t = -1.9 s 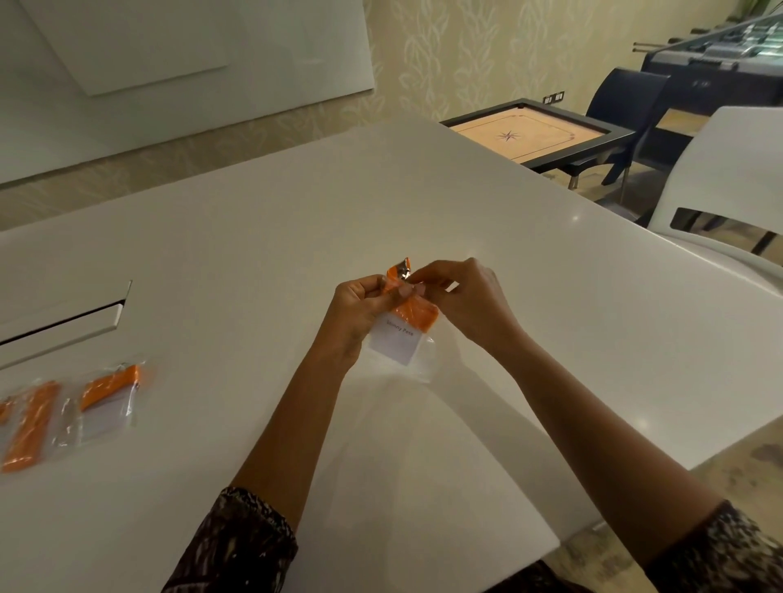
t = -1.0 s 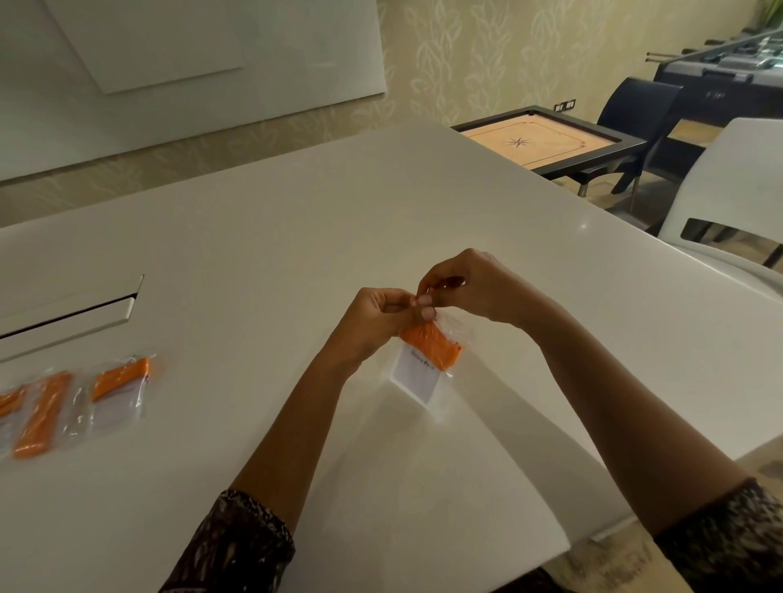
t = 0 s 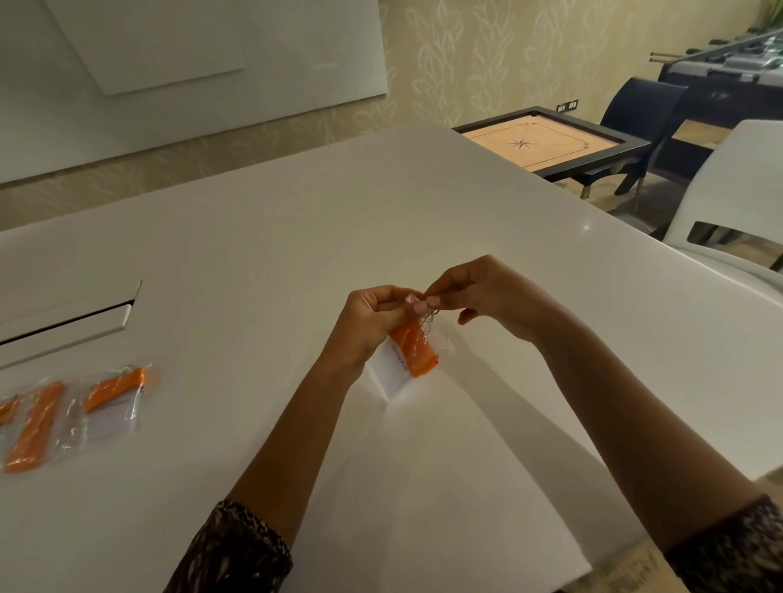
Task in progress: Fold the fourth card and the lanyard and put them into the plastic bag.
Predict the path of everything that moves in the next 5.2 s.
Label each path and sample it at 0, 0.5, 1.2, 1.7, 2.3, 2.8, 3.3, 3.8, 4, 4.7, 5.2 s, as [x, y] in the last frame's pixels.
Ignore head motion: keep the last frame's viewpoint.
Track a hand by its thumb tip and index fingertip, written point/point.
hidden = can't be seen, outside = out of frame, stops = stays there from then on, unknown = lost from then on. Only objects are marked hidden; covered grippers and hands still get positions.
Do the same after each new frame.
clear bag with card and wide folded orange lanyard: [405, 353] [402, 349] [401, 344] [402, 340] [402, 329] [415, 319] [396, 312] [394, 284] [399, 281] [396, 286] [387, 285]
left hand: [423, 300]/[419, 295] [422, 299]/[417, 289] [413, 290]/[406, 294] [407, 283]/[398, 286] [399, 283]/[389, 278] [395, 287]/[391, 274] [378, 275]/[377, 267] [372, 248]/[369, 248] [382, 245]/[378, 237] [380, 239]/[375, 236] [354, 246]/[348, 253]
right hand: [431, 303]/[425, 300] [433, 306]/[428, 306] [419, 302]/[414, 310] [409, 305]/[429, 321] [430, 297]/[429, 298] [428, 273]/[423, 274] [418, 264]/[411, 271] [401, 246]/[386, 237] [402, 243]/[399, 245] [396, 235]/[401, 240] [391, 233]/[395, 237]

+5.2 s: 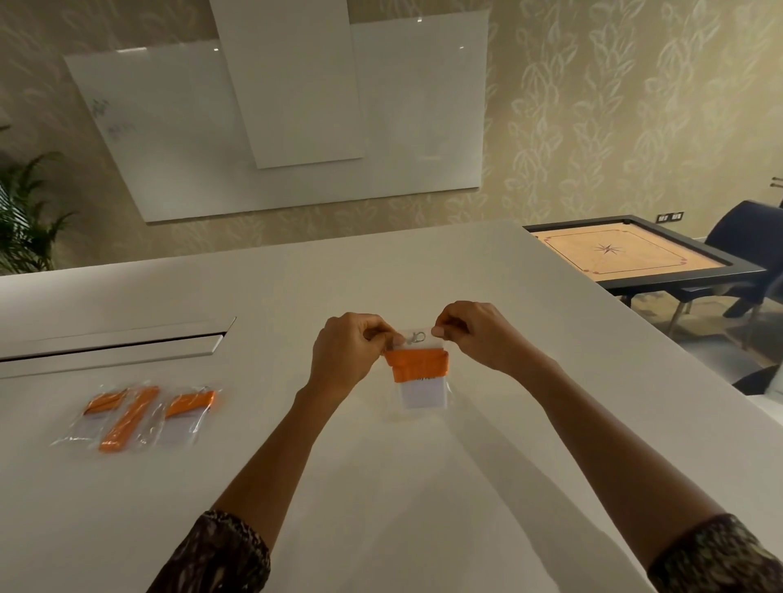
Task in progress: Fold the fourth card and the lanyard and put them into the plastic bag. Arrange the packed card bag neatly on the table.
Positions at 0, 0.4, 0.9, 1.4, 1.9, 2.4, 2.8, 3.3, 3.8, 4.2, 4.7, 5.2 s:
clear bag with card and wide folded orange lanyard: [421, 372] [399, 370] [348, 372] [278, 414] [162, 479] [34, 515] [6, 522] stops
clear bag with card and crosswise orange lanyard: [98, 415] [98, 415] [98, 415] [98, 415] [98, 415] [98, 415] [98, 415] [98, 415] [93, 413] [78, 420] [55, 426] [25, 422]
left hand: [399, 332]/[394, 337] [368, 332]/[365, 330] [312, 342]/[312, 346] [235, 378]/[239, 386] [118, 429]/[117, 440] outside outside [6, 451]/[1, 462] [68, 420]/[58, 431] [36, 434]/[25, 437] [28, 434]/[24, 435] outside
right hand: [435, 327]/[438, 330] [417, 320]/[425, 329] [374, 325]/[374, 339] [307, 360]/[309, 387] [206, 414]/[203, 434] [91, 456]/[87, 472] [61, 463]/[65, 481] [71, 448]/[70, 466] [81, 426]/[60, 439] [83, 419]/[85, 424] [63, 419]/[37, 425] [29, 417]/[26, 422]

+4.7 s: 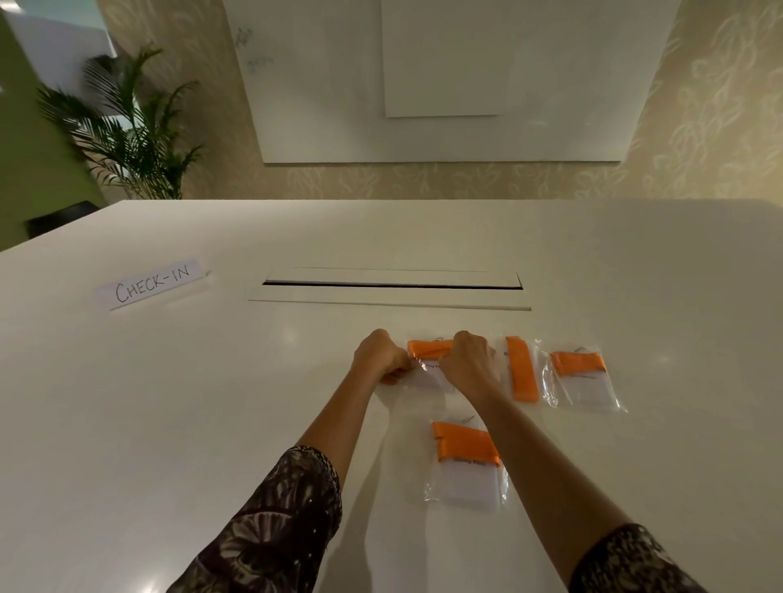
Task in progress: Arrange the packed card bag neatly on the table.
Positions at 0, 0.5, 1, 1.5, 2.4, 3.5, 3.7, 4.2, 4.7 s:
clear bag with card and crosswise orange lanyard: [429, 362] [398, 353] [270, 340] [159, 337] [126, 336] [117, 337] stops
left hand: [415, 366]/[402, 366] [374, 362]/[371, 361] [242, 351]/[239, 350] [113, 353]/[115, 351] [88, 346]/[86, 349] [189, 327]/[177, 313] [253, 333]/[241, 314] [404, 352]/[391, 326] [488, 363]/[473, 347]
right hand: [462, 357]/[457, 361] [416, 349]/[416, 354] [283, 337]/[286, 341] [159, 330]/[158, 332] [129, 327]/[131, 329] [208, 320]/[223, 305] [261, 324]/[276, 302] [414, 344]/[427, 323] [521, 359]/[528, 346]

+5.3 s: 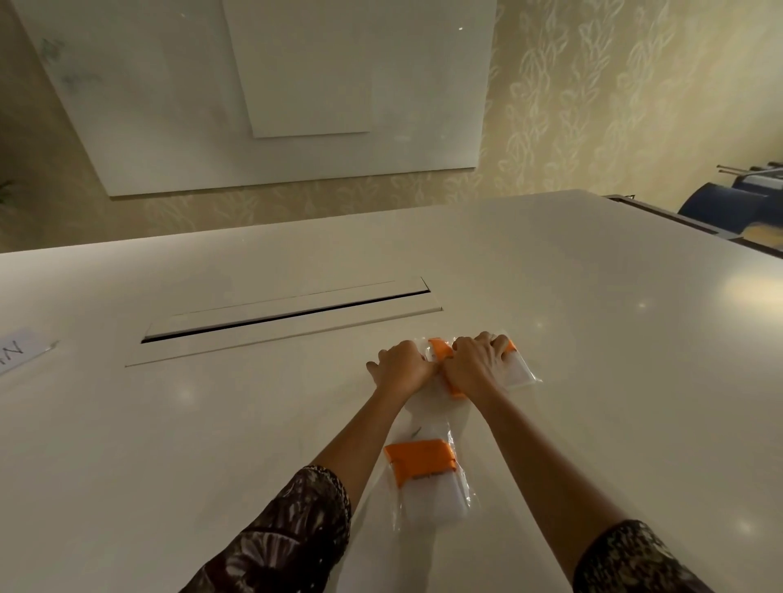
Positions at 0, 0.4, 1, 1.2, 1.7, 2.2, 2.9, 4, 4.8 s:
clear bag with card and lengthwise orange lanyard: [445, 366] [423, 365] [269, 376] [205, 389] [48, 411] [4, 412] stops
clear bag with card and crosswise orange lanyard: [515, 361] [515, 361] [515, 361] [515, 361] [515, 361] [515, 361] [515, 361] [515, 361] [492, 360]
left hand: [433, 357]/[415, 361] [404, 366]/[401, 369] [246, 378]/[241, 384] [170, 393]/[169, 403] outside outside outside [294, 367]/[269, 327] [481, 371]/[470, 356]
right hand: [455, 358]/[457, 358] [428, 352]/[433, 340] [277, 376]/[282, 383] [213, 390]/[219, 395] [61, 400]/[64, 404] [19, 397]/[22, 404] [19, 392]/[41, 387] [307, 359]/[311, 329] [507, 365]/[511, 356]

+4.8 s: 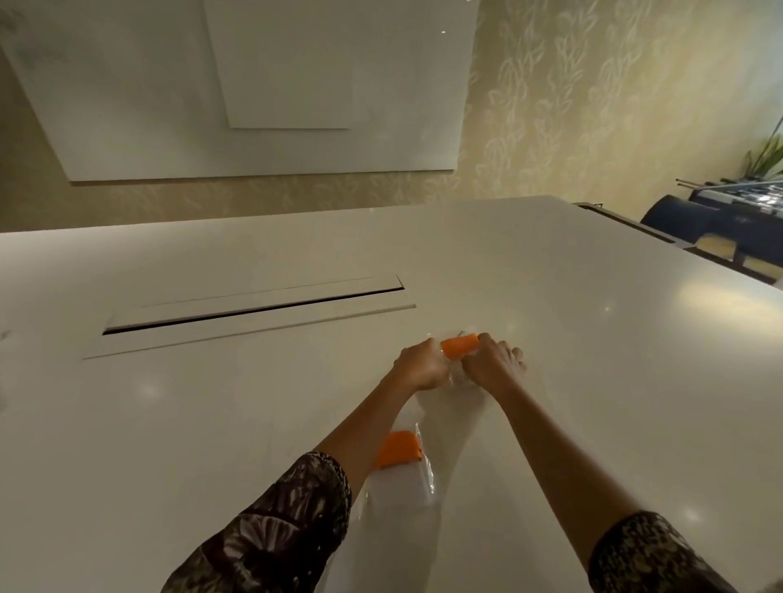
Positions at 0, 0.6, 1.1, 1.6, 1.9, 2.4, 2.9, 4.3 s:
clear bag with card and crosswise orange lanyard: [462, 356] [436, 351] [270, 345] [66, 367] [19, 364] [22, 352] [29, 354] [26, 363]
left hand: [449, 365]/[440, 351] [421, 357]/[425, 356] [257, 348]/[264, 344] [25, 386]/[45, 372] outside/[3, 363] outside/[0, 349] outside/[0, 358] [277, 395]/[270, 371]
right hand: [474, 360]/[478, 351] [440, 345]/[446, 330] [274, 335]/[281, 325] [61, 352]/[67, 348] [15, 348]/[27, 341] [12, 344]/[27, 332] [14, 345]/[30, 335] [294, 378]/[301, 358]

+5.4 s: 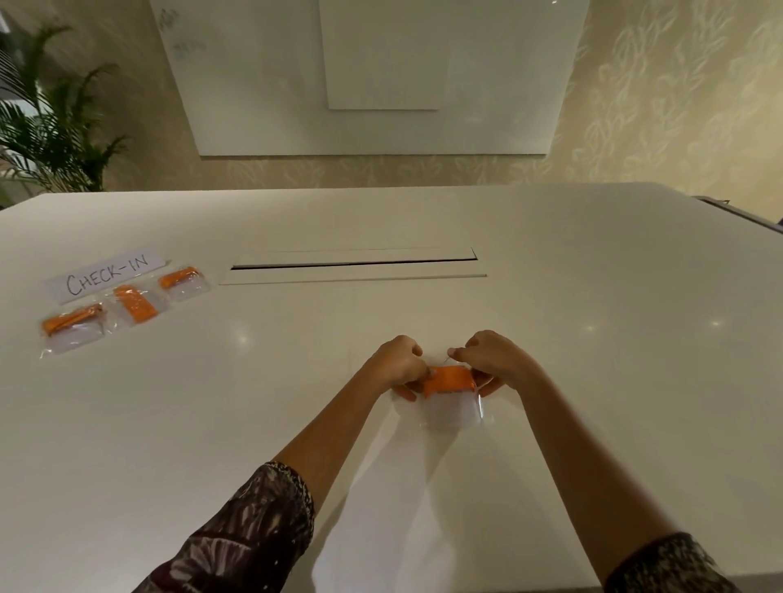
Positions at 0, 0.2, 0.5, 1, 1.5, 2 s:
clear bag with card and wide folded orange lanyard: [450, 391] [441, 383] [394, 371] [282, 359] [160, 355] [139, 367]
left hand: [433, 375]/[417, 353] [420, 369]/[404, 350] [369, 356]/[356, 339] [227, 348]/[219, 333] [72, 341]/[77, 329] [41, 353]/[49, 341]
right hand: [450, 354]/[465, 366] [435, 345]/[446, 350] [386, 336]/[398, 335] [250, 326]/[270, 318] [115, 322]/[139, 315] [91, 328]/[108, 325]

